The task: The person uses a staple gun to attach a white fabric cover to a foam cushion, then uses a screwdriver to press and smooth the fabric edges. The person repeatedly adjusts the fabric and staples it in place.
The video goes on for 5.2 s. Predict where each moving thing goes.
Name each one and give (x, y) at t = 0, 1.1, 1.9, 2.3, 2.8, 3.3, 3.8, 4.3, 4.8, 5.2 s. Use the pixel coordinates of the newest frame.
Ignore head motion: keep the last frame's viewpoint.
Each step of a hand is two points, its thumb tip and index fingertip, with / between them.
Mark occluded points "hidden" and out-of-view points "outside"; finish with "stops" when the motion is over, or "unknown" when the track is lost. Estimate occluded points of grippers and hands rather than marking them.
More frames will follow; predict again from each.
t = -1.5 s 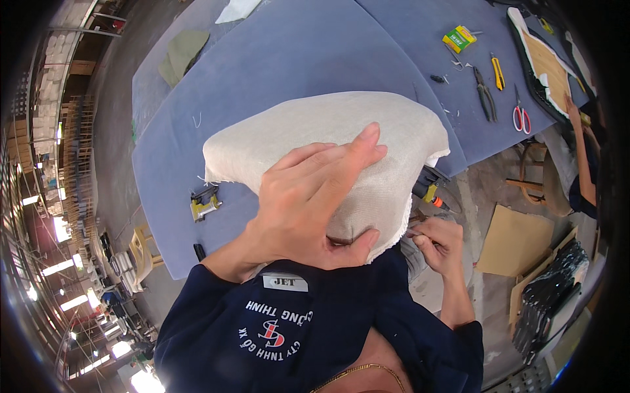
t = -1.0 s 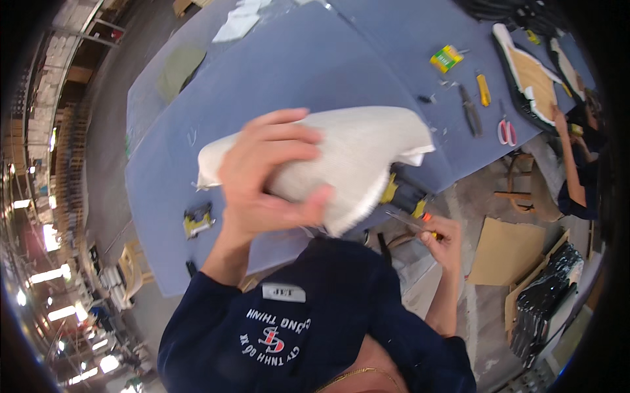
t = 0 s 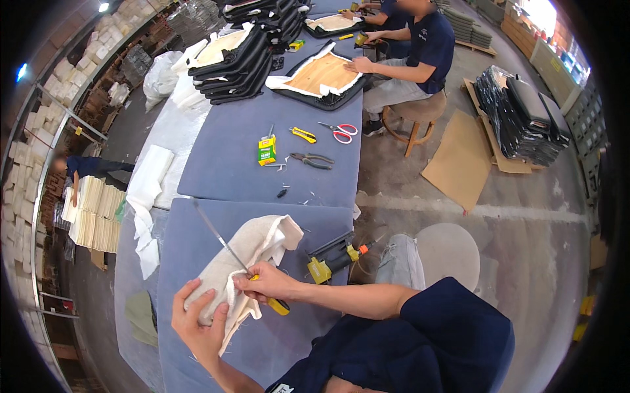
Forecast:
white fabric-covered cushion: (236, 265) (221, 303) (217, 291) (219, 305) (214, 294) (213, 304) (208, 301) (215, 300) (214, 303) (227, 334)
long yellow-handled screwdriver: (248, 272) (287, 237) (227, 274) (251, 260) (224, 325) (238, 282) (214, 294) (272, 284) (264, 291) (276, 306)
tuft of white stuffing: hidden (270, 263) (248, 283) (236, 293) (229, 304) (222, 314) (203, 308) hidden hidden hidden
left hand: (226, 304)/(209, 294) (197, 295)/(195, 292) (219, 310)/(208, 302) (193, 315)/(196, 311) (182, 311)/(188, 313) (201, 312)/(184, 307) (201, 320)/(188, 314) (201, 323)/(192, 317) (227, 330)/(218, 324) (250, 352)/(206, 327)
right hand: (233, 280)/(244, 294) (276, 254)/(269, 255) (219, 297)/(224, 289) (240, 282)/(244, 280) (224, 335)/(215, 330) (227, 309)/(223, 305) (207, 309)/(212, 292) (277, 288)/(278, 280) (270, 295)/(270, 286) (281, 306)/(276, 301)

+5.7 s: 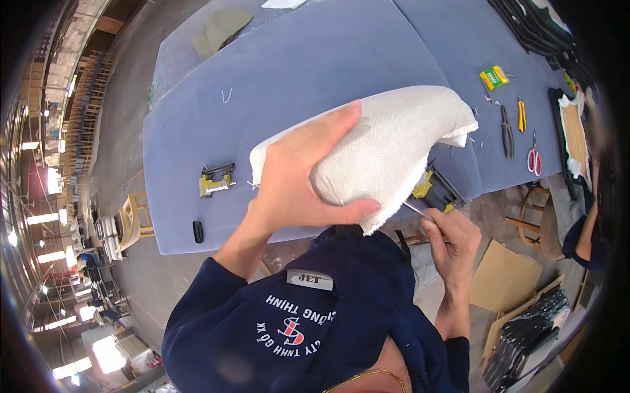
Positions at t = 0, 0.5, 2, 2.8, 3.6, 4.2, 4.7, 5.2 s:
white fabric-covered cushion: (369, 149) (378, 160) (373, 149) (352, 120) (350, 110) (323, 84) (328, 71) (411, 81)
long yellow-handled screwdriver: (421, 213) (430, 227) (432, 189) (458, 156) (453, 134) (441, 196) (448, 205) (512, 192)
tuft of white stuffing: hidden hidden hidden hidden hidden (422, 203) (437, 197) (497, 186)
left hand: (368, 204)/(360, 115) (385, 227)/(385, 120) (380, 205)/(389, 134) (341, 153)/(318, 77) (344, 156)/(299, 56) (305, 79)/(289, 50) outside (388, 73)/(380, 75)
right hand: (423, 218)/(428, 212) (431, 232)/(436, 226) (426, 190)/(434, 177) (452, 164)/(447, 166) (446, 121)/(437, 131) (426, 198)/(422, 196) (441, 199)/(436, 195) (501, 188)/(496, 183)

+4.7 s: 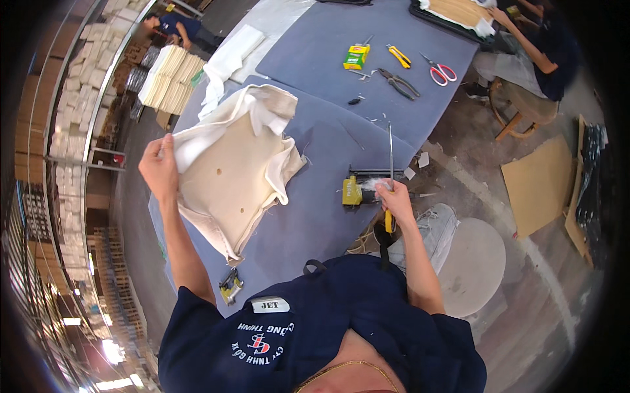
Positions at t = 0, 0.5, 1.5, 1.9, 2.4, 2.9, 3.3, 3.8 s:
white fabric-covered cushion: (234, 165) (286, 127) (289, 130) (289, 130) (286, 135) (292, 132) (286, 134) (291, 129)
long yellow-handled screwdriver: (391, 182) (409, 118) (218, 151) (209, 145) (229, 146) (225, 175) (228, 172) (244, 178)
tuft of white stuffing: (376, 185) (391, 130) (206, 156) (203, 162) (221, 162) (212, 193) hidden hidden
left hand: (167, 136)/(167, 139) (208, 154)/(211, 157) (193, 159)/(198, 157) (167, 193)/(166, 188) (206, 191)/(204, 189) (204, 195)/(204, 195) (199, 199)/(204, 200) (217, 198)/(201, 195)
right hand: (377, 183)/(376, 184) (393, 127)/(392, 128) (201, 158)/(217, 164) (203, 164)/(205, 170) (213, 164)/(216, 166) (207, 188)/(224, 196) (215, 192)/(230, 192) (238, 193)/(241, 194)

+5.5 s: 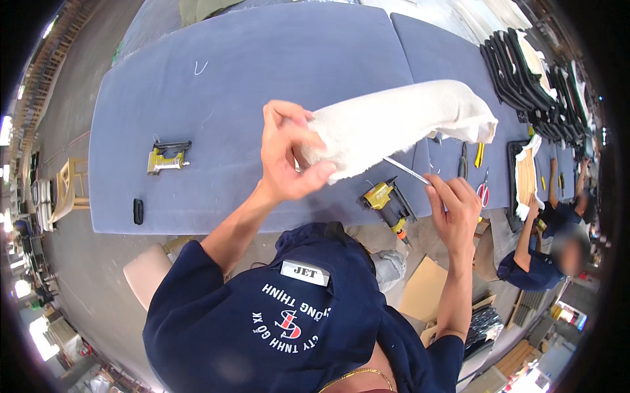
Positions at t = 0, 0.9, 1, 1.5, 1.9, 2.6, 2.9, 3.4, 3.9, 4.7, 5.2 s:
white fabric-covered cushion: (384, 126) (384, 142) (384, 142) (390, 148) (396, 150) (413, 159) (407, 154) (404, 150) (391, 129) (413, 106) (403, 110)
long yellow-handled screwdriver: (425, 181) (422, 181) (422, 183) (429, 196) (441, 208) (441, 220) (455, 227) (438, 174) (428, 138) (366, 101) (430, 144)
left hand: (344, 168)/(327, 124) (356, 187)/(350, 123) (358, 185)/(347, 117) (365, 204)/(368, 141) (382, 206)/(379, 139) (401, 212)/(404, 155) (394, 201)/(396, 138) (346, 167)/(364, 133) (317, 113)/(339, 78) (311, 102)/(294, 19) (348, 129)/(338, 109)
right hand: (427, 187)/(429, 177) (424, 185)/(427, 173) (425, 187)/(429, 175) (425, 199)/(431, 186) (436, 210)/(444, 199) (435, 222)/(443, 211) (453, 229)/(461, 224) (418, 160)/(417, 190) (401, 132)/(402, 156) (332, 110)/(334, 89) (399, 122)/(404, 119)

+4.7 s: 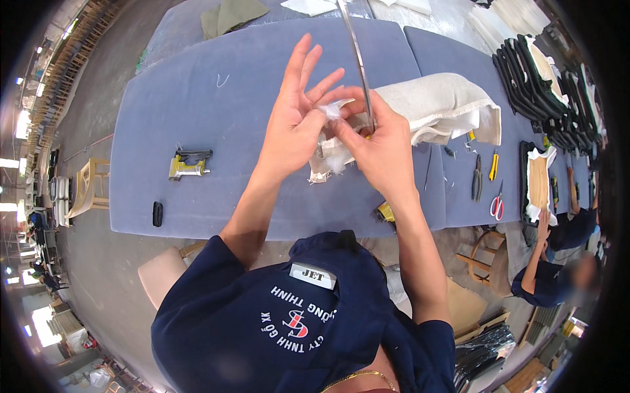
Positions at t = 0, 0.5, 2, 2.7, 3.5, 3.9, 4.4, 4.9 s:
white fabric-covered cushion: (413, 116) (406, 121) (414, 126) (404, 123) (401, 150) (398, 153) (404, 151) (415, 149)
long yellow-handled screwdriver: (370, 113) (431, 151) (397, 157) (431, 192) (422, 186) (437, 188) (460, 181) (457, 180)
left hand: (319, 114)/(302, 39) (354, 139)/(345, 121) (347, 126)/(350, 133) (357, 135)/(353, 135) (374, 189)/(352, 119) (381, 202)/(358, 118) (391, 200)/(364, 102) (407, 196)/(387, 100)
right hand: (339, 121)/(341, 102) (401, 131)/(406, 129) (355, 143)/(366, 147) (436, 198)/(434, 190) (425, 194)/(421, 177) (435, 192)/(430, 174) (459, 186)/(456, 166) (453, 182)/(450, 163)

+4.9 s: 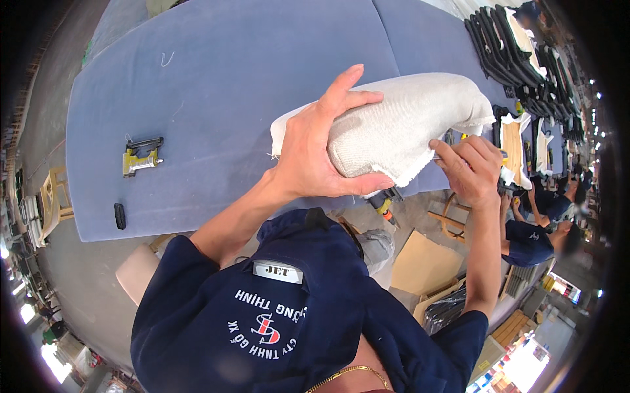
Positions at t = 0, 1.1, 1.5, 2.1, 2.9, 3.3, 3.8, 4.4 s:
white fabric-covered cushion: (392, 126) (408, 132) (411, 127) (369, 70) (380, 81) (381, 79) (392, 96) (388, 94)
long yellow-handled screwdriver: (440, 159) (430, 199) (435, 203) (441, 96) (431, 94) (390, 176) (451, 96) (442, 94)
left hand: (384, 183)/(359, 69) (395, 193)/(393, 127) (396, 179)/(380, 100) (250, 47)/(259, 22) (297, 77)/(305, 40) (281, 68)/(284, 53) (303, 109)/(310, 101) (305, 105)/(305, 100)
right hand: (434, 160)/(433, 141) (426, 203)/(432, 187) (424, 209)/(433, 193) (443, 71)/(424, 83) (425, 72)/(414, 88) (381, 167)/(372, 170) (456, 77)/(438, 80) (442, 81)/(428, 82)

